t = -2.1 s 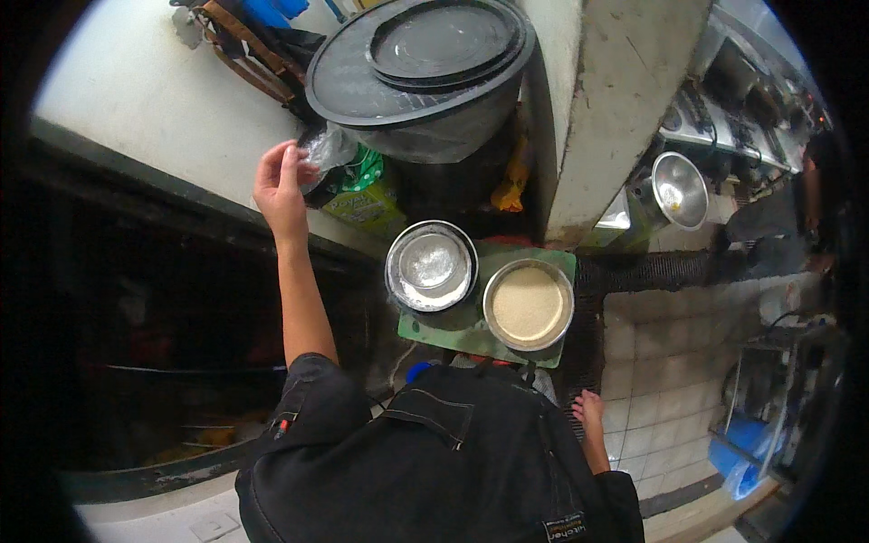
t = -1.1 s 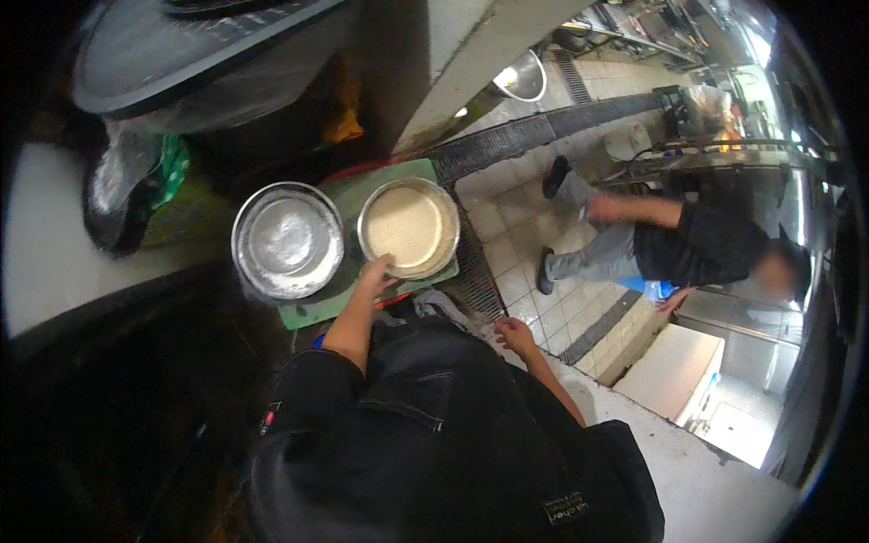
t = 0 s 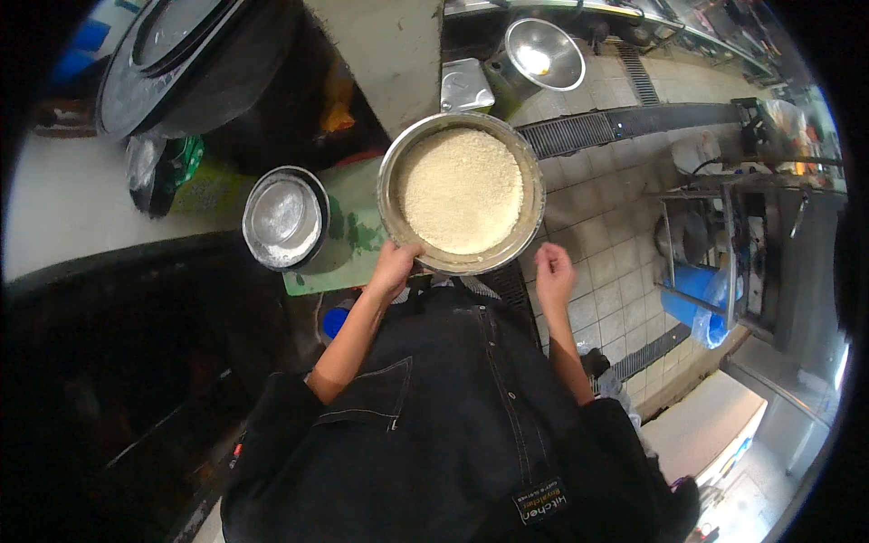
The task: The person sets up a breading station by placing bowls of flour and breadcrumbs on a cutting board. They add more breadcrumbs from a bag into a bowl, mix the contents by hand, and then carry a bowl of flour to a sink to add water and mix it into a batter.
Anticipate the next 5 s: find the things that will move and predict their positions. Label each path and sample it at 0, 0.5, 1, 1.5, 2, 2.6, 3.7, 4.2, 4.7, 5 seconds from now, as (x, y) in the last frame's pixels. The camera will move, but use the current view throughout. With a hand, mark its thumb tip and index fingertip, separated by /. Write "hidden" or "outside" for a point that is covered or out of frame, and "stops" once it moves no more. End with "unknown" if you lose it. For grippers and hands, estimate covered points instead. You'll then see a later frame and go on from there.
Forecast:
steel bowl of breadcrumbs: (460, 193) (482, 230) (479, 227) (478, 218) (471, 219) (460, 225) (467, 234) (459, 220) stops
left hand: (422, 245)/(428, 237) (430, 263)/(432, 252) (429, 261)/(425, 246) (429, 255)/(427, 240) (422, 258)/(417, 241) (410, 267)/(405, 252) (418, 268)/(414, 252) (414, 262)/(409, 248) stops
right hand: (535, 254)/(537, 248) (451, 246)/(461, 198) (462, 230)/(467, 208) (430, 217)/(429, 201) (470, 203)/(471, 193) (449, 224)/(444, 211) (451, 200)/(439, 208) (461, 217)/(461, 210) (451, 265)/(449, 255) (474, 247)/(470, 241)

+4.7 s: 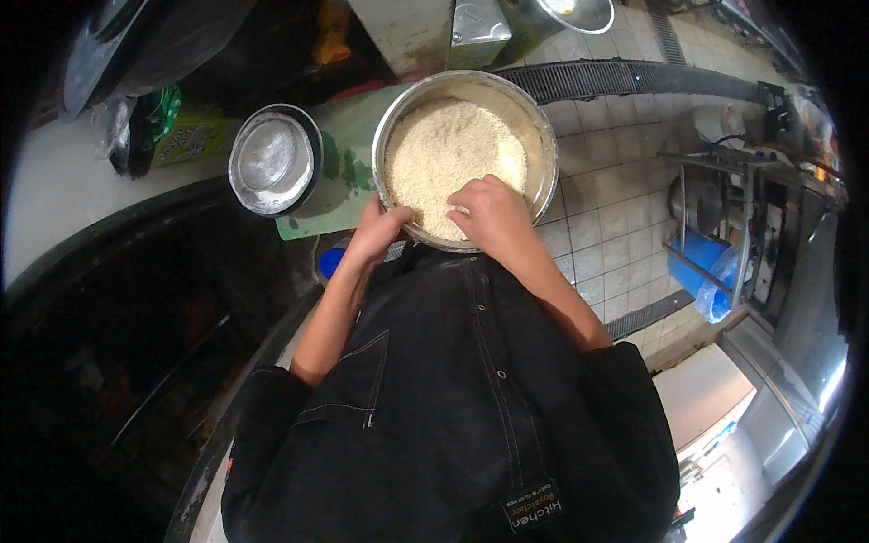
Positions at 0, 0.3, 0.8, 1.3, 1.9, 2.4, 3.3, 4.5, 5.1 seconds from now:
steel bowl of breadcrumbs: (464, 162) (464, 165) (466, 166) (462, 167) (464, 173) (495, 181) (498, 183) (490, 194) (456, 184)
left hand: (411, 211)/(406, 194) (413, 214)/(407, 199) (412, 213)/(405, 195) (394, 215)/(390, 198) (384, 209)/(384, 188) (395, 199)/(401, 171) (407, 215)/(404, 194) (391, 213)/(392, 190) (379, 219)/(383, 205)
right hand: (458, 214)/(456, 202) (486, 194)/(481, 188) (477, 200)/(481, 195) (446, 195)/(446, 185) (718, 343)/(749, 340) (727, 371)/(716, 403) (476, 185)/(479, 170) (751, 418)/(756, 408) (615, 269)/(623, 288)

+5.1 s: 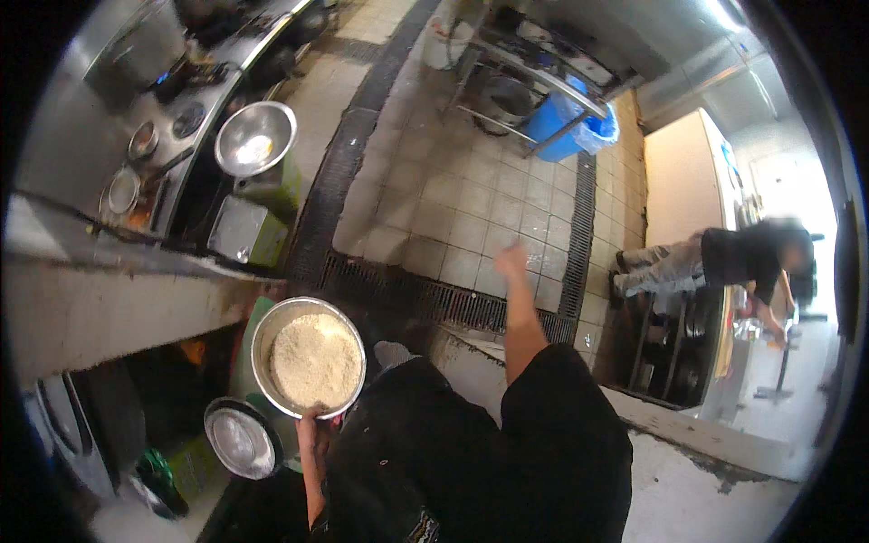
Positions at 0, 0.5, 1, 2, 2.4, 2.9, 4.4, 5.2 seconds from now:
steel bowl of breadcrumbs: (308, 358) (289, 366) (275, 382) (275, 382) (275, 382) (275, 382) hidden hidden
steel bowl of white flour: (242, 440) (242, 440) (237, 443) (251, 448) (279, 357) (346, 245) (435, 132) (428, 81)
round metal flour sieve: (238, 437) (238, 437) (238, 437) (251, 402) (321, 252) (350, 219) (433, 146) (429, 99)
left hand: (313, 412)/(310, 400) (324, 388)/(322, 384) (272, 437)/(288, 434) (294, 459)/(282, 447) (312, 391)/(295, 377) (333, 289)/(321, 272) (404, 165)/(392, 149) (394, 105)/(389, 97)
right hand: (484, 242)/(508, 239) (440, 315)/(441, 307) (375, 330)/(376, 323) (284, 421)/(287, 415) (357, 284)/(352, 280) (399, 230)/(390, 193) (447, 168)/(441, 173) (435, 116)/(429, 120)

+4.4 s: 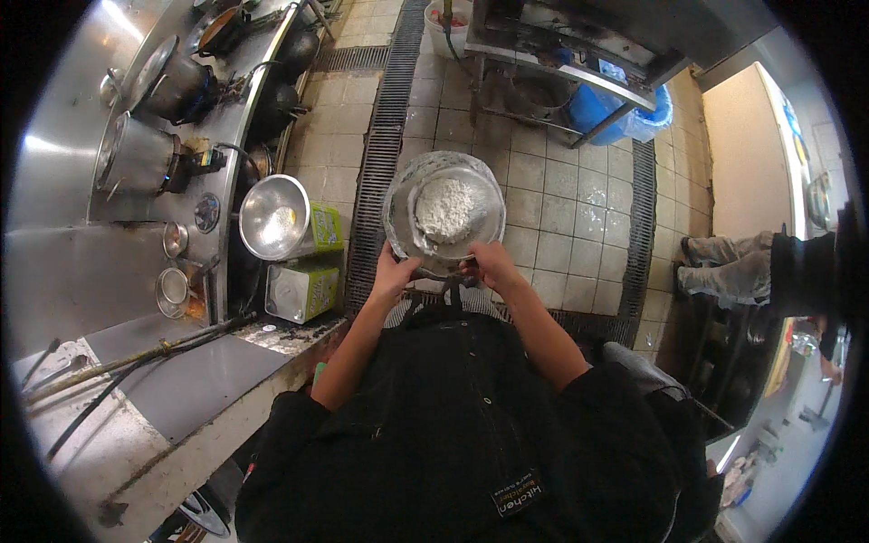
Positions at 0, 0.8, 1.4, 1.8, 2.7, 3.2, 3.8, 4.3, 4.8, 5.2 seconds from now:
steel bowl of white flour: (443, 214) (434, 157) (383, 106) (367, 59) (351, 8) outside outside outside outside (408, 2)
round metal flour sieve: (454, 212) (437, 148) (378, 96) (366, 43) outside outside outside outside outside outside
left hand: (418, 259)/(406, 235) (394, 183)/(389, 164) (348, 122)/(342, 115) (337, 71)/(334, 72) (313, 16)/(317, 15) outside outside outside outside outside
right hand: (468, 247)/(464, 251) (445, 179)/(440, 184) (394, 109)/(393, 115) (382, 51)/(381, 55) (347, 3)/(348, 6) outside outside outside outside outside/(397, 0)

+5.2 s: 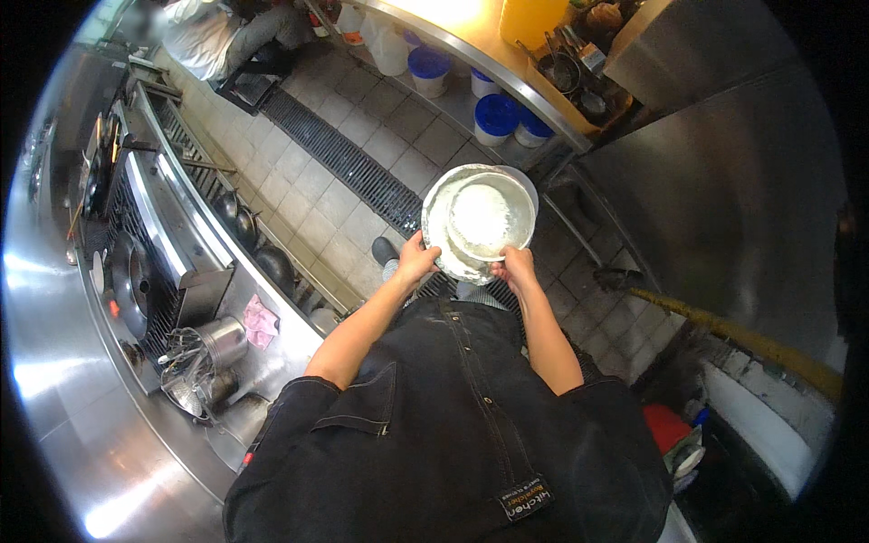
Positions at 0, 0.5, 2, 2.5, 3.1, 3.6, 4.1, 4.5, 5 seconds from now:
steel bowl of white flour: (477, 224) (516, 251) (663, 388) (698, 374) (730, 352) (748, 306) (764, 260) (764, 233) (757, 192)
round metal flour sieve: (489, 216) (531, 248) (667, 402) (706, 381) (739, 352) (759, 308) (774, 258) (774, 226) (761, 190)
left hand: (439, 249)/(435, 231) (473, 255)/(478, 238) (656, 375)/(657, 364) (690, 366)/(691, 353) (721, 355)/(720, 342) (739, 311)/(735, 299) (758, 275)/(753, 263) (762, 252)/(753, 242) (757, 216)/(747, 208)
right hand: (501, 251)/(497, 251) (531, 288)/(527, 283) (649, 412)/(646, 409) (695, 397)/(692, 397) (731, 371)/(728, 370) (758, 329)/(753, 327) (773, 278)/(769, 279) (777, 246)/(772, 245) (771, 200)/(767, 199)

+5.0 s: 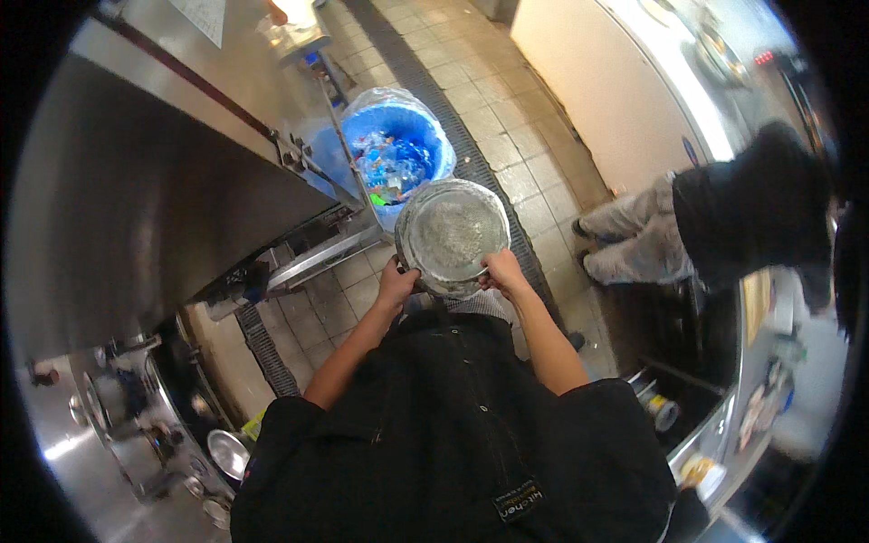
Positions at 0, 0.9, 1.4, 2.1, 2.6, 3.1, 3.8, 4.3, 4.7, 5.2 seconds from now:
steel bowl of white flour: (451, 238) (440, 200) (429, 201) (412, 175) (418, 170) (414, 170) (414, 166) (414, 166) stops
round metal flour sieve: (456, 233) (439, 186) (429, 186) (411, 162) (412, 150) (411, 164) (405, 147) (412, 157) (416, 153) (417, 164)
left hand: (418, 270)/(411, 255) (436, 243)/(418, 238) (426, 242)/(409, 241) (420, 213)/(400, 215) (428, 204)/(408, 211) (426, 205)/(407, 212) (423, 198)/(405, 204) (425, 198)/(405, 206) stops
right hand: (485, 258)/(483, 258) (475, 194)/(473, 198) (465, 198)/(462, 201) (448, 159)/(446, 163) (448, 150)/(445, 154) (444, 150)/(441, 154) (441, 145)/(438, 150) (446, 149)/(443, 155) stops

